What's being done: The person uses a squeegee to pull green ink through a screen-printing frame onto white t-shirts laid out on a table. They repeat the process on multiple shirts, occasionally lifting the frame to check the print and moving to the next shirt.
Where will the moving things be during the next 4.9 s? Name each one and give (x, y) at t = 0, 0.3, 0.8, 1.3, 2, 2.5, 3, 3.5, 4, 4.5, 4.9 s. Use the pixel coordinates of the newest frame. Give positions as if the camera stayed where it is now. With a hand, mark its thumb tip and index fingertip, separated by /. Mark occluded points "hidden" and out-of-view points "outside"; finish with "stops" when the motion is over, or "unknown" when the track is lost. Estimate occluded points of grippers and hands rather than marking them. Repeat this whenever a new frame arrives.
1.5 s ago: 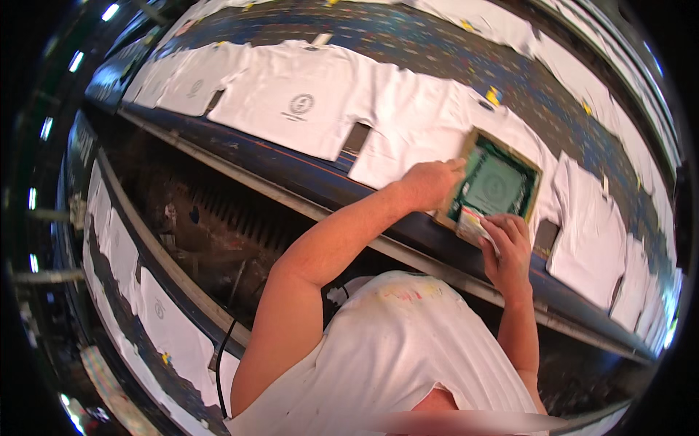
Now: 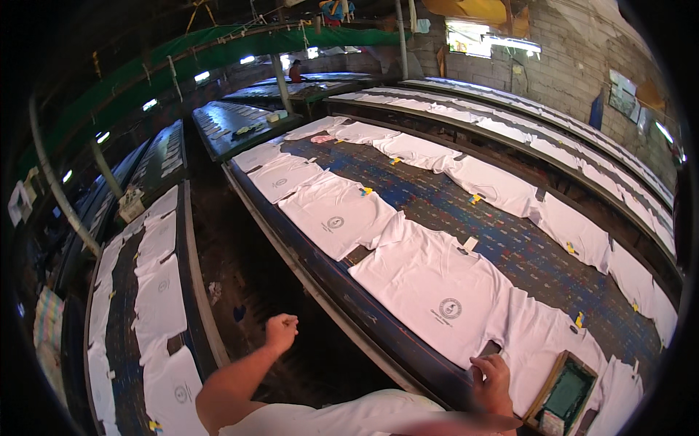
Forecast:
left hand: (295, 320)/(297, 319) (294, 323)/(295, 320) (280, 317)/(282, 313) (267, 287)/(269, 283) (241, 253)/(242, 250) (233, 251)/(234, 250) (216, 169)/(215, 170) (243, 143)/(244, 143) (256, 142)/(257, 141) (262, 137)/(263, 136) (258, 134)/(260, 133)
right hand: (475, 368)/(473, 361) (415, 339)/(409, 331) (387, 307)/(379, 298) (363, 276)/(355, 268) (317, 234)/(308, 229) (292, 221)/(295, 222) (192, 175)/(193, 174) (200, 162)/(203, 159) (214, 153)/(211, 149) (219, 147)/(217, 141) (211, 146)/(210, 141)

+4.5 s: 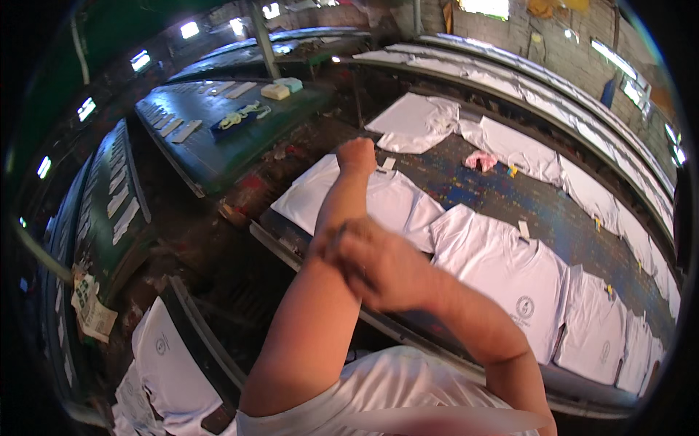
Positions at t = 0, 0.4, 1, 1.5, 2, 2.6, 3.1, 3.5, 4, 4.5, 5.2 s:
pale yellow fabric strip: (233, 119) (233, 119) (233, 119) (233, 119) (233, 119) (233, 119) (233, 119) (233, 119) (226, 123) (223, 110) (197, 143)
left hand: (366, 157)/(365, 153) (331, 143)/(331, 139) (321, 128)/(319, 126) (306, 133)/(309, 133) (276, 154)/(282, 153) (225, 161)/(223, 164) (193, 177)/(192, 180) (197, 186)/(197, 188) (209, 176)/(207, 175) (207, 142)/(209, 143) (154, 191)/(156, 191)
right hand: (350, 269)/(334, 247) (265, 242)/(254, 224) (228, 271)/(208, 233) (208, 174)/(206, 160) (296, 176)/(297, 167) (272, 164)/(271, 160) (242, 157)/(244, 155) (233, 145)/(232, 143) (230, 144)/(231, 143) (216, 139)/(206, 135) (252, 124)/(254, 126)

